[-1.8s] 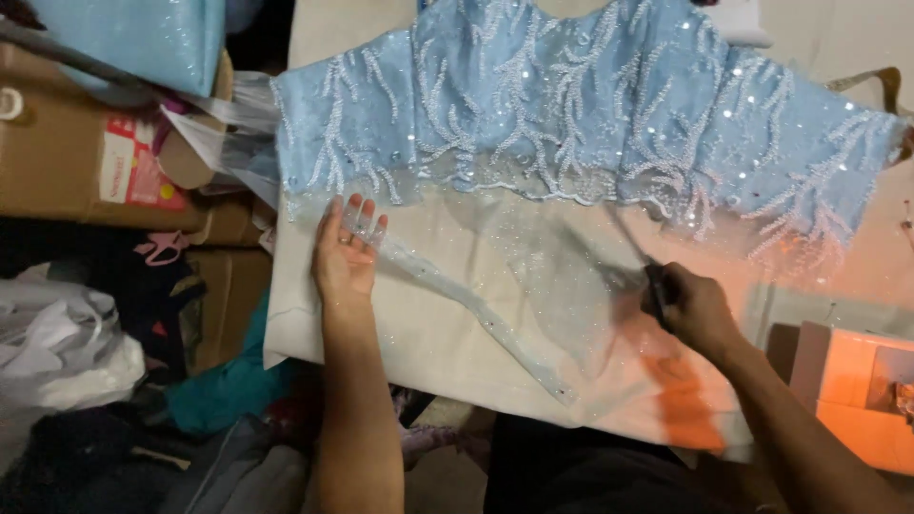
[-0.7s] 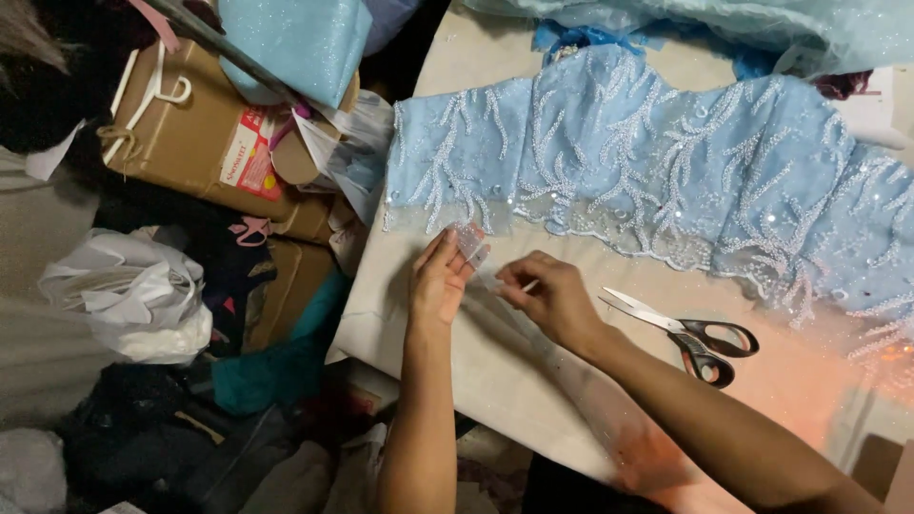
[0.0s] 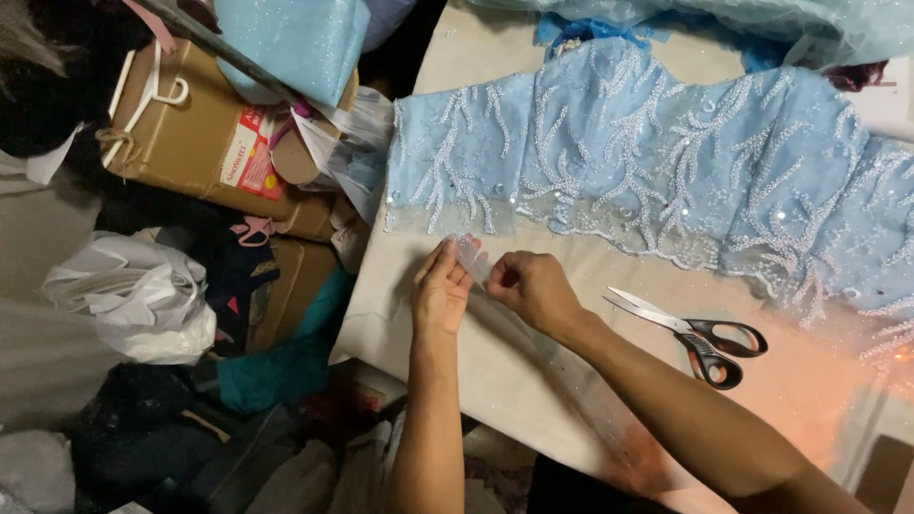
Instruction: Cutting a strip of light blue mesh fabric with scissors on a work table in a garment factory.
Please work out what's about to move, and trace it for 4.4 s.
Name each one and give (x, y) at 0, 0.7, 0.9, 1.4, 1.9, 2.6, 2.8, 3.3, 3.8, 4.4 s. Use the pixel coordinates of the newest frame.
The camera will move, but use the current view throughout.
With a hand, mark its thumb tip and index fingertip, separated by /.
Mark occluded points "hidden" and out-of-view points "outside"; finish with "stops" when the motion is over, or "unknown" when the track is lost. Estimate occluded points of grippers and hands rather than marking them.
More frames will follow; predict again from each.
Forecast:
left hand: (452, 242)/(454, 234) (464, 248)/(458, 246) (466, 246)/(459, 244) (459, 246)/(461, 243) (472, 243)/(465, 244) (475, 241)/(470, 242) (477, 244)/(470, 245) (480, 251)/(474, 254) (476, 247)/(472, 251) (475, 242)/(470, 244)
right hand: (484, 286)/(495, 284) (447, 244)/(459, 232) (452, 252)/(465, 224) (467, 236)/(469, 238) (465, 241)/(465, 242) (502, 241)/(486, 239) (482, 286)/(470, 286) (485, 284)/(477, 285) (486, 282)/(482, 285) (494, 260)/(513, 258)

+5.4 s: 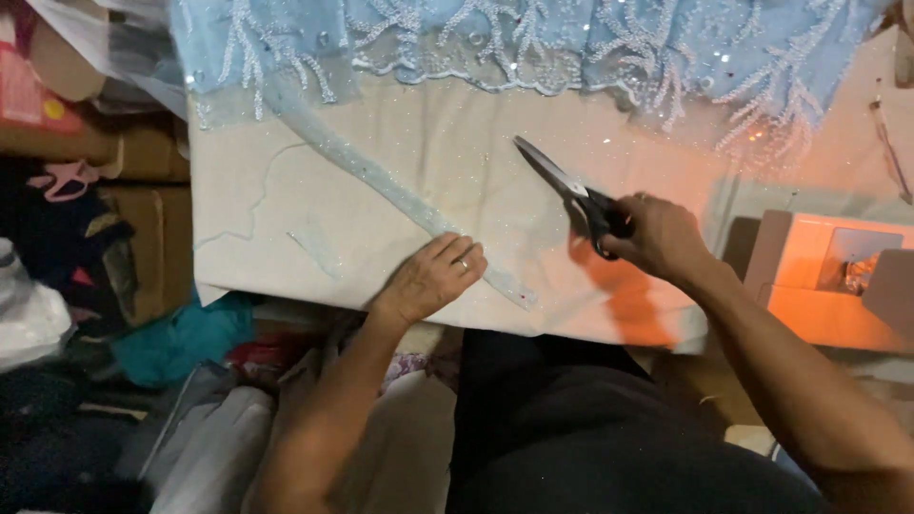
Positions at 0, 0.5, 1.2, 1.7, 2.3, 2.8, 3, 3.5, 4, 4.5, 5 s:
black-handled scissors: (583, 197) (676, 240) (652, 137) (706, 140) (731, 306) (718, 302) (700, 293) (695, 289) (687, 288) (697, 295) (696, 301)
light blue mesh strip: (400, 197) (430, 200) (503, 196) (481, 183) (469, 156) (473, 157) (477, 159) (486, 157) (495, 156) (495, 142) (505, 130)
left hand: (477, 265)/(477, 262) (514, 239)/(519, 241) (514, 197)/(504, 167) (526, 221)/(527, 206) (505, 185)/(496, 170) (514, 192)/(509, 176) (519, 194)/(515, 178) (535, 198)/(529, 174) (556, 203)/(546, 178) (532, 192)/(555, 115) (536, 202)/(550, 174)
right hand: (595, 243)/(617, 221) (599, 310)/(626, 263) (578, 250)/(584, 226) (614, 246)/(633, 238) (818, 331)/(740, 371) (778, 323)/(643, 317) (760, 320)/(707, 361) (760, 321)/(693, 354) (728, 317)/(688, 352) (765, 308)/(703, 343) (764, 310)/(726, 355)

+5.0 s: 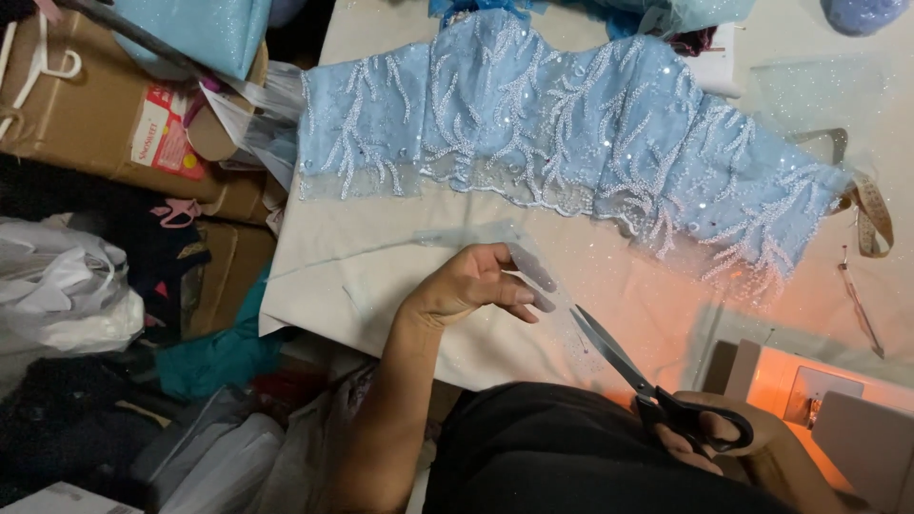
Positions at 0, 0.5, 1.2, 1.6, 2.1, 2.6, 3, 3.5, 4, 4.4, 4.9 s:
black-handled scissors: (651, 395) (648, 391) (641, 381) (635, 371) (628, 364) (630, 369) (625, 367) (624, 369) (622, 368) (622, 367) (632, 368)
light blue mesh strip: (517, 247) (530, 246) (534, 244) (535, 246) (546, 268) (546, 258) (535, 254) (533, 262) (535, 265) (537, 265) (537, 253)
left hand: (531, 299)/(545, 280) (548, 280)/(554, 276) (561, 284)/(560, 281) (563, 294)/(563, 287) (581, 319)/(578, 313) (540, 287)/(569, 251) (561, 288)/(563, 261) (562, 301)/(561, 285) (562, 306)/(567, 283) (568, 312)/(566, 296) (556, 289)/(550, 223)
right hand: (709, 415)/(684, 452) (710, 412)/(674, 446) (701, 410)/(661, 440) (688, 420)/(657, 429) (683, 394)/(640, 425) (682, 403)/(652, 430) (675, 400)/(637, 430) (673, 401)/(640, 432) (667, 400)/(639, 435) (665, 399)/(636, 429) (674, 398)/(656, 432)

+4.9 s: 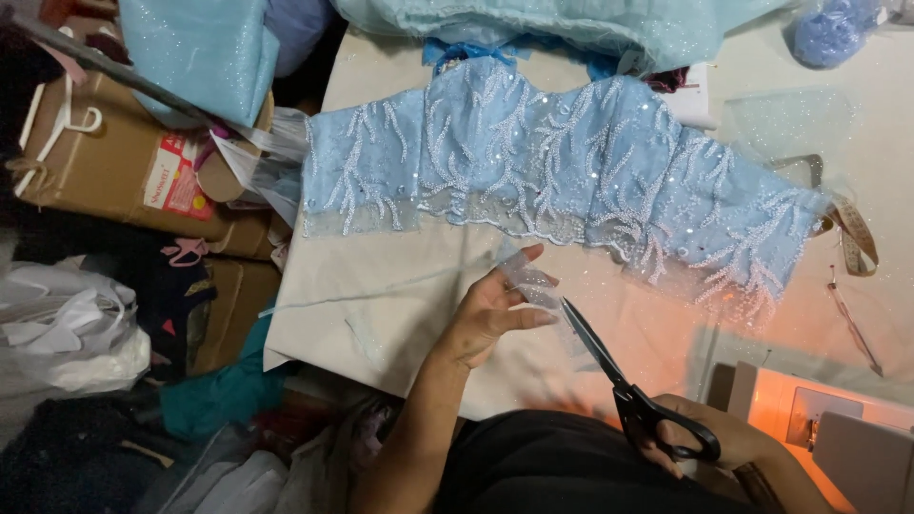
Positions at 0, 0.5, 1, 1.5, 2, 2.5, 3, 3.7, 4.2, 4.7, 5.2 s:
black-handled scissors: (626, 391) (624, 398) (622, 396) (612, 389) (608, 389) (607, 384) (606, 383) (602, 375) (604, 377) (605, 382) (611, 387)
light blue mesh strip: (528, 281) (525, 281) (522, 281) (528, 290) (529, 293) (541, 299) (542, 294) (556, 300) (552, 305) (552, 305) (534, 289)
left hand: (547, 316)/(540, 252) (539, 301)/(538, 253) (538, 304)/(536, 255) (552, 323)/(552, 264) (556, 328)/(560, 269) (569, 340)/(578, 281) (545, 291)/(568, 275) (566, 323)/(558, 330) (490, 270)/(524, 276) (415, 304)/(416, 343) (537, 297)/(547, 272)
right hand: (666, 420)/(653, 455) (665, 425)/(657, 462) (670, 422)/(641, 460) (655, 422)/(611, 439) (649, 422)/(613, 445) (654, 415)/(621, 441) (647, 414)/(625, 443) (645, 410)/(608, 435) (646, 414)/(619, 438) (651, 416)/(627, 446) (654, 427)/(617, 445)

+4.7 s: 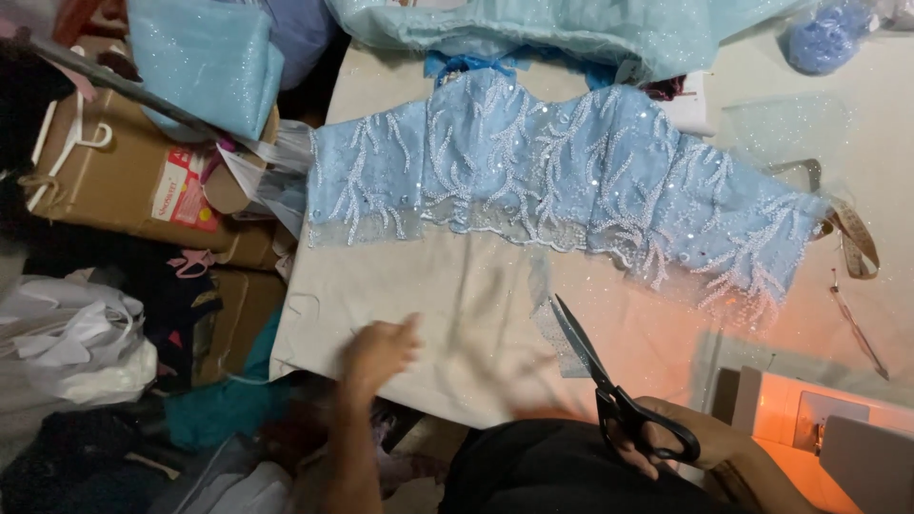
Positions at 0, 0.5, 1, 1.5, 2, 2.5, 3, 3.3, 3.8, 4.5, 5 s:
light blue mesh strip: (550, 314) (535, 297) (537, 296) (541, 301) (542, 301) (533, 300) (530, 304) (531, 307) (533, 294) (532, 294) (538, 301)
left hand: (418, 314)/(419, 352) (537, 305)/(548, 280) (551, 315)/(551, 288) (562, 331)/(564, 297) (565, 336)/(563, 287) (546, 315)/(546, 289) (545, 325)/(547, 296) (552, 333)/(553, 306) (517, 286)/(526, 273) (527, 278)/(534, 274) (535, 293)/(540, 290)
right hand: (653, 421)/(631, 452) (656, 432)/(620, 451) (644, 424)/(608, 440) (640, 425)/(614, 445) (642, 427)/(612, 444) (640, 423)/(603, 439) (646, 425)/(612, 450) (633, 421)/(607, 445) (638, 424)/(634, 461) (643, 423)/(623, 453) (633, 418)/(593, 440)

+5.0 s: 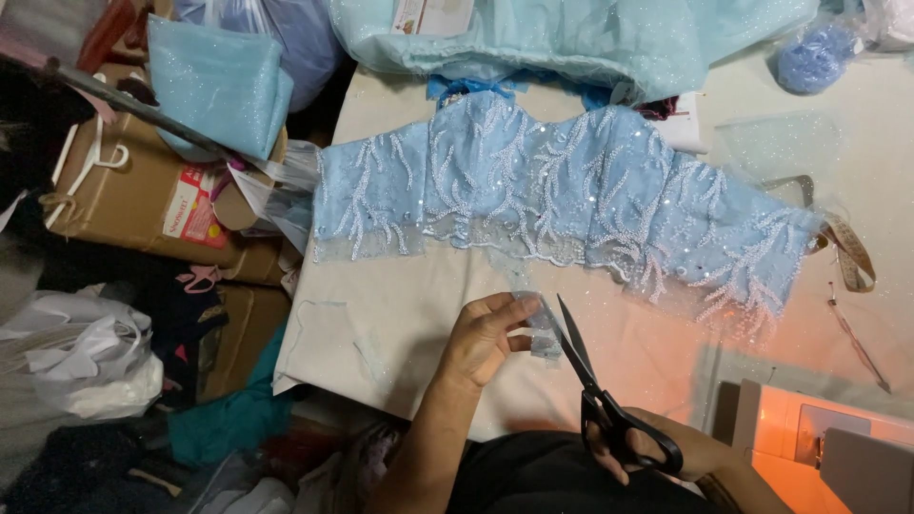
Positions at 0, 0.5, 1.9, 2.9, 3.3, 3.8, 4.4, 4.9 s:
black-handled scissors: (594, 391) (594, 389) (589, 386) (496, 281) stops
light blue mesh strip: (536, 313) (542, 322) (549, 320) (464, 357) (450, 359) (475, 333) (510, 333) (504, 353)
left hand: (533, 304)/(538, 302) (548, 324)/(551, 320) (539, 307)/(546, 304) (411, 354)/(411, 348) (414, 345)/(409, 334) (488, 367)/(490, 361) (485, 329)/(494, 322) (479, 372)/(484, 352)
right hand: (629, 427)/(591, 450) (615, 427)/(609, 451) (632, 423)/(584, 438) (463, 308)/(451, 299) (408, 341)/(401, 340) (458, 244)/(454, 240) (547, 300)/(539, 296) (539, 334)/(544, 344)

